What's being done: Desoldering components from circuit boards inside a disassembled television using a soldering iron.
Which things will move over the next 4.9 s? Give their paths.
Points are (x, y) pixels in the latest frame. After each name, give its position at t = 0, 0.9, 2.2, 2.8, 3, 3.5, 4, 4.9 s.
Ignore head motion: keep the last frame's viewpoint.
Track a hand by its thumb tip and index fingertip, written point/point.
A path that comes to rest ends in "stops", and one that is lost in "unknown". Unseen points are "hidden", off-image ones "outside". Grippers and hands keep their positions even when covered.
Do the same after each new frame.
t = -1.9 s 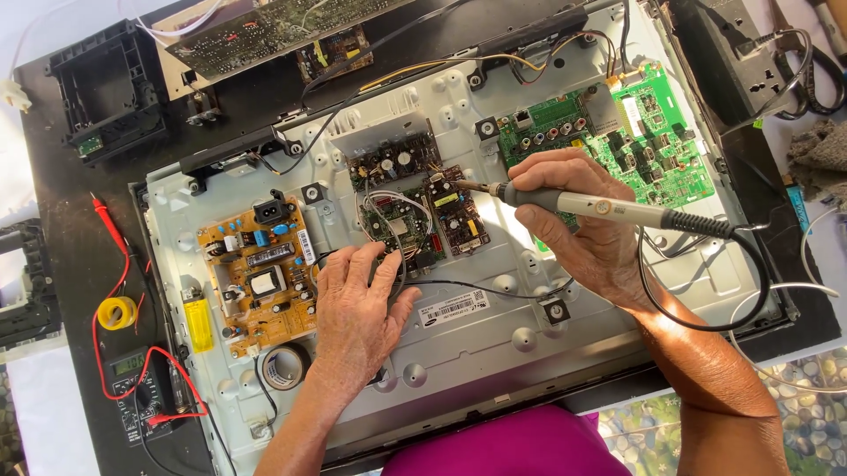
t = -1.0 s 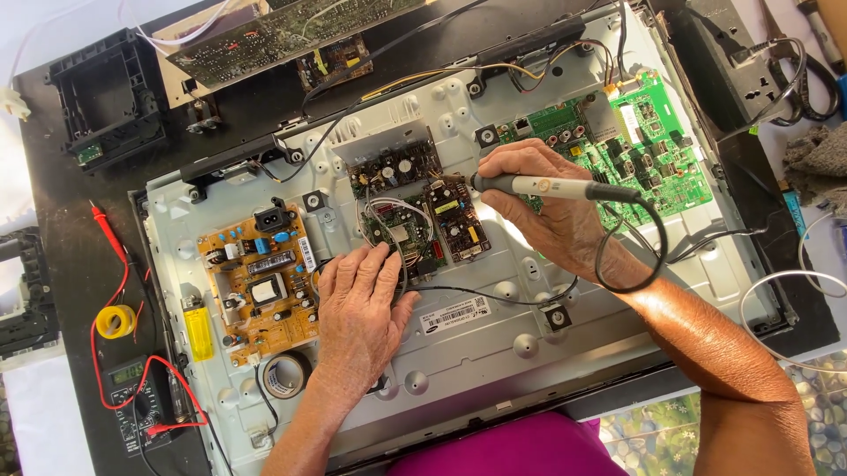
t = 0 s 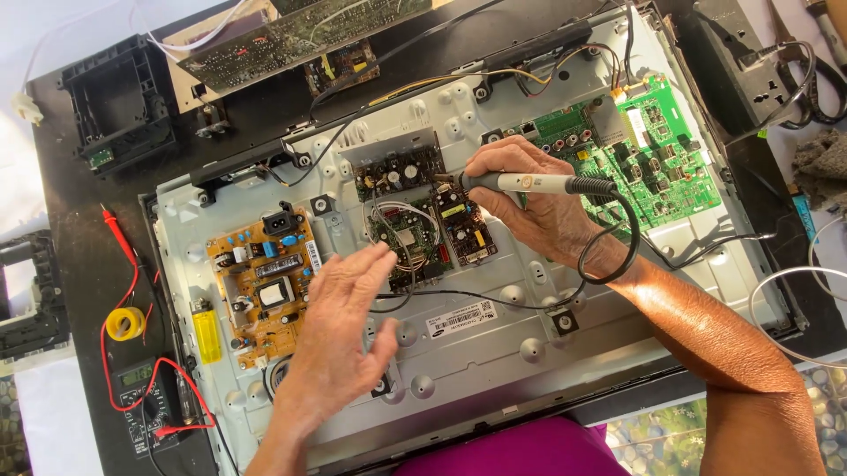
grey and white soldering iron: (521, 182) (513, 193) (410, 197) (394, 165) (505, 153) (757, 148) (768, 165) (738, 182)
left hand: (394, 323)/(390, 253) (367, 202)/(386, 179) (363, 201)/(374, 183) (363, 196)/(369, 183) (356, 199)/(370, 175) (346, 203)/(368, 169) (364, 263)/(387, 224) (512, 363)/(486, 304)
right hand: (470, 190)/(471, 173) (454, 198)/(452, 179) (386, 199)/(377, 188) (378, 171)/(378, 173) (432, 175)/(443, 155) (686, 153)/(665, 125) (687, 162)/(692, 142) (682, 190)/(662, 174)

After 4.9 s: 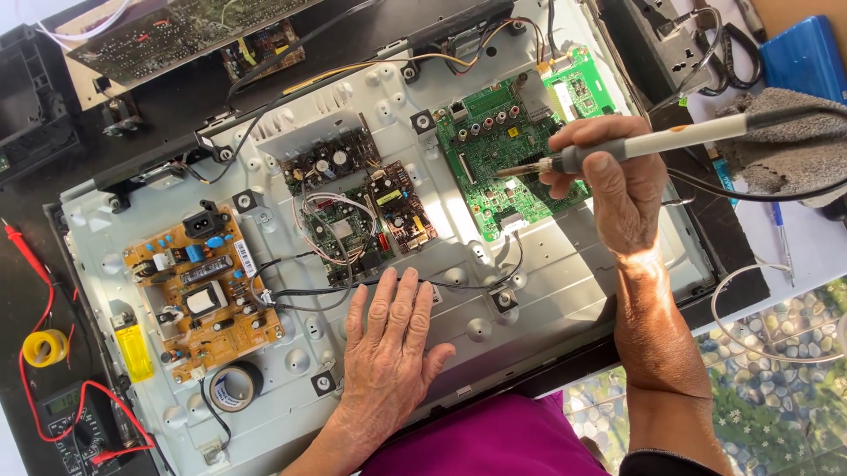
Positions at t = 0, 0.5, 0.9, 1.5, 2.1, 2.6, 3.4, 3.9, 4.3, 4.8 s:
grey and white soldering iron: (648, 144) (642, 160) (639, 175) (618, 179) (630, 149) (638, 151) (621, 161) (616, 165) (615, 168) (605, 177)
left hand: (457, 343)/(427, 287) (441, 338)/(426, 300) (438, 335)/(418, 303) stops
right hand: (598, 156)/(582, 141) (574, 176)/(580, 162) (557, 189)/(570, 170) (544, 194)/(559, 177) (556, 169)/(564, 158) (560, 160)/(568, 152) (547, 176)/(558, 156) (543, 179)/(553, 159) (544, 179)/(556, 162) (531, 193)/(547, 167)

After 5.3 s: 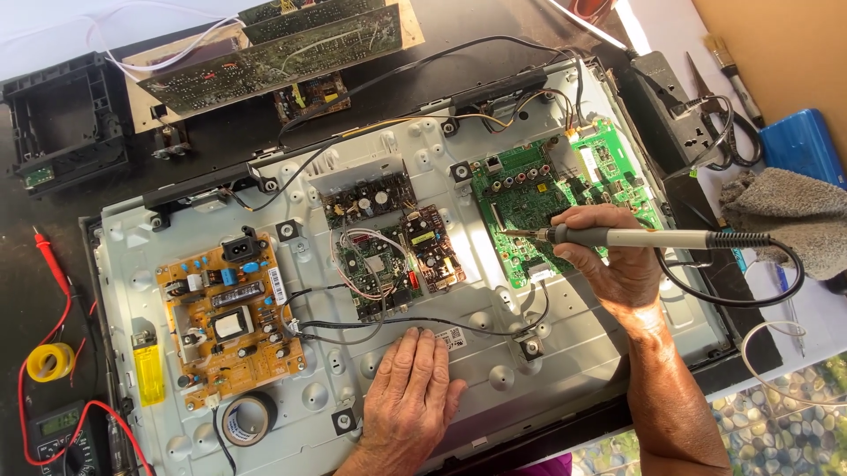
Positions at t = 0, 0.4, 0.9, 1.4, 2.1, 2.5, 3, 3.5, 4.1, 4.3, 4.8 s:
grey and white soldering iron: (631, 238) (633, 239) (633, 238) (639, 239) (631, 241) (630, 241) (643, 239) (635, 241) (667, 232) (661, 232) (653, 231)
right hand: (559, 249)/(575, 224) (560, 251)/(576, 225) (559, 247)/(576, 224) (563, 249)/(582, 225) (556, 254)/(572, 228) (556, 254)/(573, 228) (568, 247)/(585, 226) (561, 250)/(577, 227) (591, 229)/(606, 219) (587, 230)/(603, 220) (581, 233)/(594, 221)

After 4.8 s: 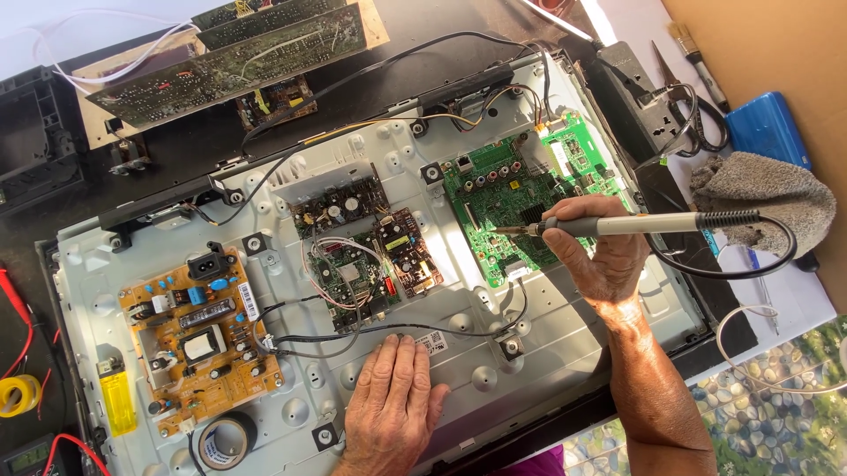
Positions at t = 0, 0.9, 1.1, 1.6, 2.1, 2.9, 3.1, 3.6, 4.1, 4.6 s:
grey and white soldering iron: (622, 225) (639, 223) stops
right hand: (552, 230)/(565, 217) (565, 225)/(577, 217) stops

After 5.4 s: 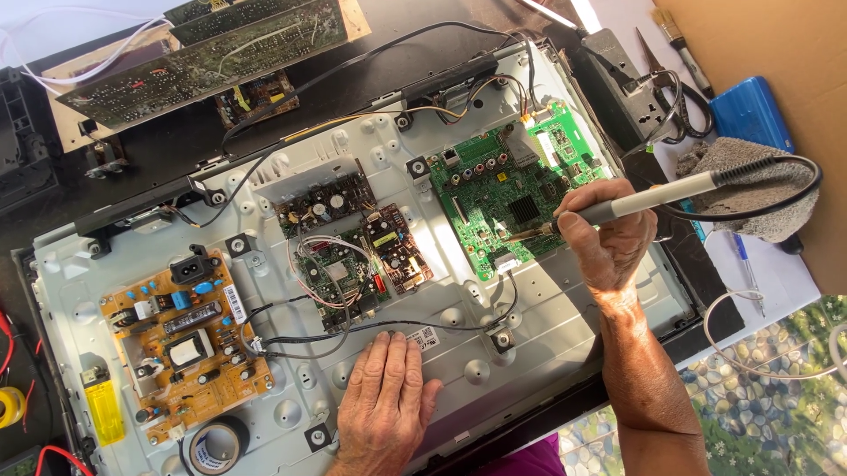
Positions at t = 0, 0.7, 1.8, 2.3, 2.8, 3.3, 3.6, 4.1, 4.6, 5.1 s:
grey and white soldering iron: (635, 202) (628, 202) (633, 200) (633, 200) (637, 201) (561, 260) (555, 253) (632, 205) (644, 204) (635, 208)
right hand: (565, 212)/(572, 209) (556, 215)/(564, 209) (564, 211)/(571, 206) (564, 212)/(571, 209) (561, 214)/(572, 200) (515, 246)/(511, 244) (514, 234)/(511, 235) (605, 202)/(589, 180) (608, 195)/(601, 183) (571, 207)/(590, 188)

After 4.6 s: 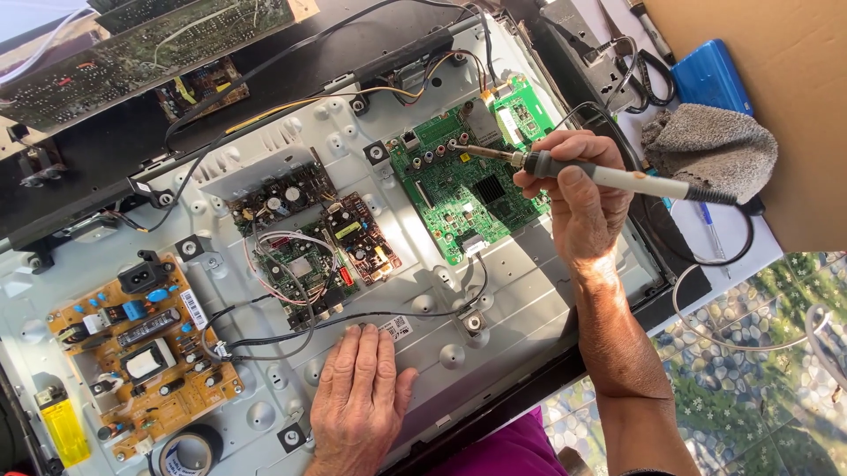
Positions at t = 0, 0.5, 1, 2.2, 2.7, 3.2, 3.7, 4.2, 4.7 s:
grey and white soldering iron: (602, 176) (594, 180) (594, 175) (616, 213) (627, 226) (621, 222) (616, 222) (636, 225) (637, 221)
right hand: (566, 169)/(560, 157) (531, 184)/(548, 163) (529, 187)/(544, 163) (548, 215)/(565, 195) (567, 220)/(582, 210) (560, 219)/(574, 206) (557, 220)/(571, 206) (593, 234)/(601, 217) (583, 222)/(593, 218)

